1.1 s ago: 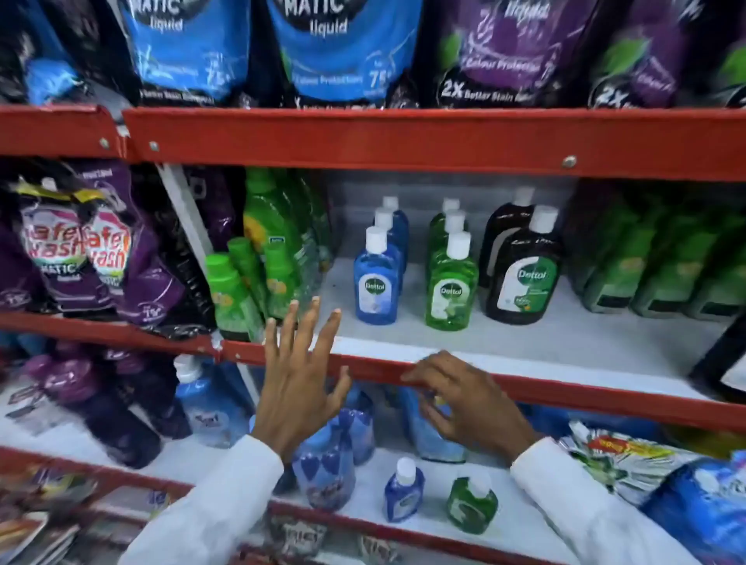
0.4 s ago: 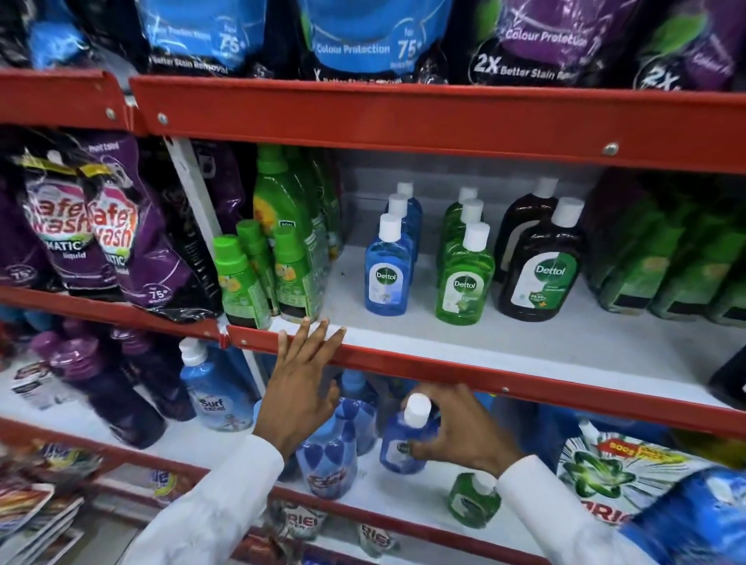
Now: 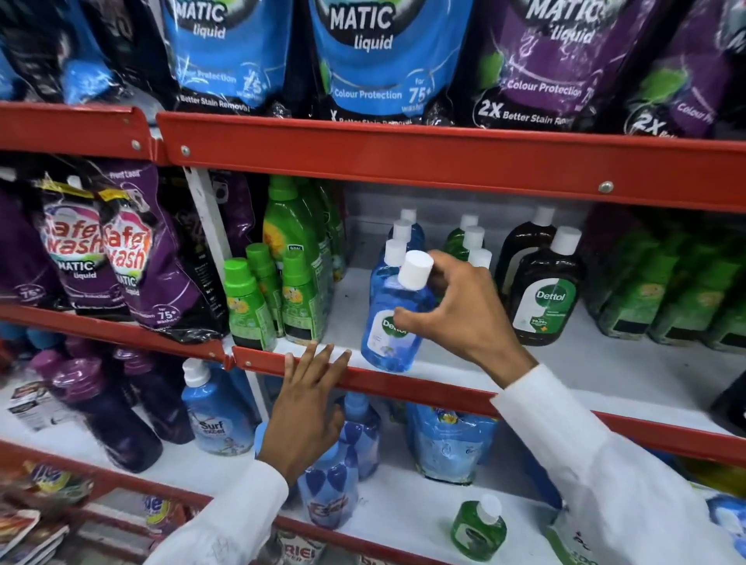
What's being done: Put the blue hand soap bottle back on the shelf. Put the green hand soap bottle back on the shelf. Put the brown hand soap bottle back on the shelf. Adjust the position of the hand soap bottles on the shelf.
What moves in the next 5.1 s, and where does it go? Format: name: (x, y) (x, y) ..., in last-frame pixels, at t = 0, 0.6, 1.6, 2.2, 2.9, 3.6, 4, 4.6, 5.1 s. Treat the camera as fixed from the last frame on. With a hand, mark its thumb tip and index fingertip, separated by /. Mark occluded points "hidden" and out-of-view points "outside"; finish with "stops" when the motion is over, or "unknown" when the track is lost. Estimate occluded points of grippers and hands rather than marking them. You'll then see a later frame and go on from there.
blue Dettol bottle: (395, 319) (375, 324) stops
green Dettol bottle: (479, 529) (479, 529) (477, 492) (474, 331) stops
large brown Dettol bottle: (734, 407) (734, 407) (734, 407) (734, 407) (734, 407) outside (610, 334) (582, 336) (570, 339)
left hand: (340, 408)/(348, 351) (346, 421)/(345, 362) (352, 418)/(344, 364) (348, 417)/(343, 365) (465, 423)/(471, 383) (471, 434)/(473, 385) (464, 433)/(474, 385) (549, 379)/(527, 352) (537, 367)/(520, 356)
right hand: (397, 317)/(408, 279) (376, 325)/(385, 285) (477, 513)/(481, 472) (471, 329)/(474, 286) (595, 361)/(652, 335) (675, 366)/outside (524, 344)/(612, 332) (574, 381)/(584, 350) (572, 385)/(587, 362)

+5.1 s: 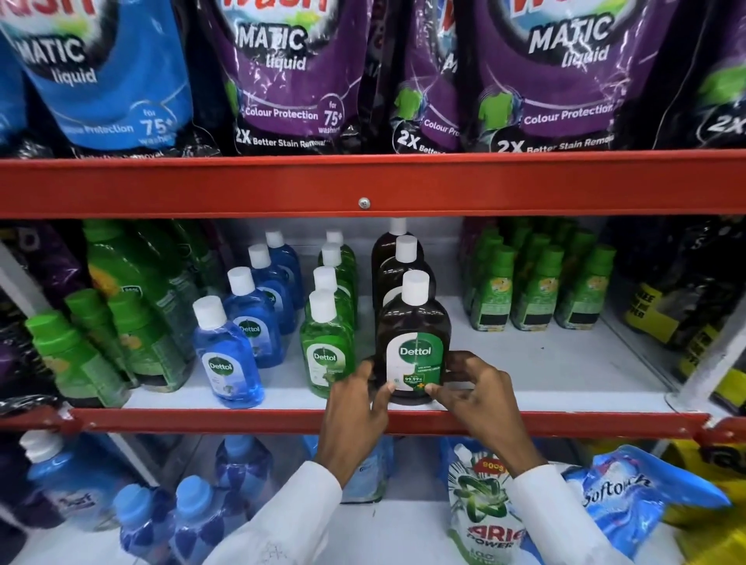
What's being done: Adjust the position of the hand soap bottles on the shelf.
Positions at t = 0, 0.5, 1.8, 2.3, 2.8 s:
left hand: (390, 376)/(378, 368) (310, 375)/(299, 347) (305, 377)/(307, 364) (211, 381)/(195, 347) (228, 385)/(218, 354)
right hand: (427, 388)/(440, 363) (381, 390)/(381, 366) (347, 386)/(352, 363) (248, 394)/(262, 361) (258, 381)/(262, 361)

